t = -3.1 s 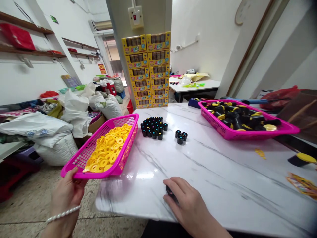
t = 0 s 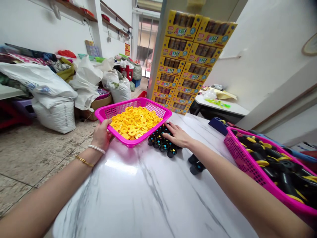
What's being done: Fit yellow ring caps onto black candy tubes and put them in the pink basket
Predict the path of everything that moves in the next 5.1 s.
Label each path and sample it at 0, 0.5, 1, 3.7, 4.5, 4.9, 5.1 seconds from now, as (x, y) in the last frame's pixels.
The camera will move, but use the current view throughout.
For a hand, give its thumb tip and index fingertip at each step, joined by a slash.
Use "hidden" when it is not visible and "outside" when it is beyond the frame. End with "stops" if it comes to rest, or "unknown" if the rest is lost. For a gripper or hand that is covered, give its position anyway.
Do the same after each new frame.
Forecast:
pink basket of yellow ring caps: hidden (137, 122) (137, 121) (108, 155) (114, 154) stops
black candy tube: hidden hidden hidden outside (188, 236) (179, 233) (176, 226)
right hand: (162, 133)/(165, 123) (161, 133)/(165, 122) (160, 134)/(163, 122) outside/(179, 210) (183, 199)/(179, 188) (186, 222)/(179, 204) (191, 199)/(185, 190)

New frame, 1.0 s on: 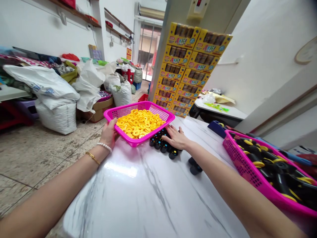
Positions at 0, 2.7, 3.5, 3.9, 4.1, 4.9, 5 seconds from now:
pink basket of yellow ring caps: (140, 123) (114, 154) (119, 153) stops
black candy tube: hidden (191, 235) (189, 229) (181, 227) (178, 221) (173, 208) (174, 210)
yellow ring cap: hidden hidden hidden hidden hidden (163, 162) (187, 189)
left hand: (117, 119)/(117, 119) (78, 173)/(85, 161) outside (182, 235)/(181, 204) (186, 230)/(183, 213) (180, 222)/(178, 206) (181, 224)/(179, 210)
right hand: (162, 136)/(165, 125) outside/(181, 207) (184, 195)/(181, 185) (188, 217)/(181, 201) (192, 195)/(186, 188) (166, 164)/(161, 162) (187, 188)/(177, 184)

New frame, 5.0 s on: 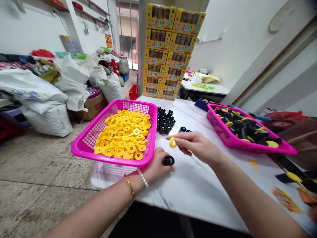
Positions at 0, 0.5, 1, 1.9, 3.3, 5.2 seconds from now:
yellow ring cap: (173, 142) (172, 160) (172, 161) (172, 161) (173, 166) hidden
left hand: (174, 169)/(172, 162) (175, 172)/(173, 165) (177, 166)/(173, 167) (176, 166)/(178, 168) (175, 175)/(176, 173) (171, 155)/(168, 156)
right hand: (172, 140)/(167, 143) (171, 157)/(170, 156) (170, 157)/(174, 159) (171, 159)/(175, 159) (171, 164)/(171, 161) unknown

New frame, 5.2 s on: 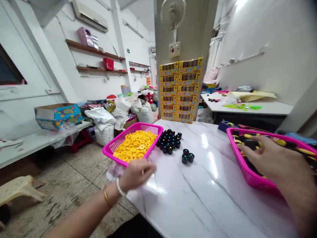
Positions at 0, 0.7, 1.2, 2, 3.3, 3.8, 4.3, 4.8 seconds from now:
black candy tube: (185, 159) hidden hidden (184, 161) (183, 176) (183, 176) stops
yellow ring cap: hidden (173, 151) (176, 165) (197, 160) (185, 174) stops
left hand: (153, 166)/(154, 167) (171, 149)/(168, 151) (179, 165)/(175, 165) (188, 166)/(185, 161) (187, 179)/(188, 173) (185, 181)/(187, 181) (187, 184)/(185, 180) (189, 186)/(186, 180)

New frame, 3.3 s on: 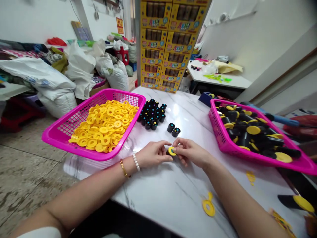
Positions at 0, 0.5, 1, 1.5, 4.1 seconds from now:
left hand: (174, 157)/(174, 149) (171, 157)/(173, 157) stops
right hand: (171, 149)/(174, 147) (171, 148)/(175, 148) (170, 150)/(172, 149) (173, 157)/(171, 148) outside

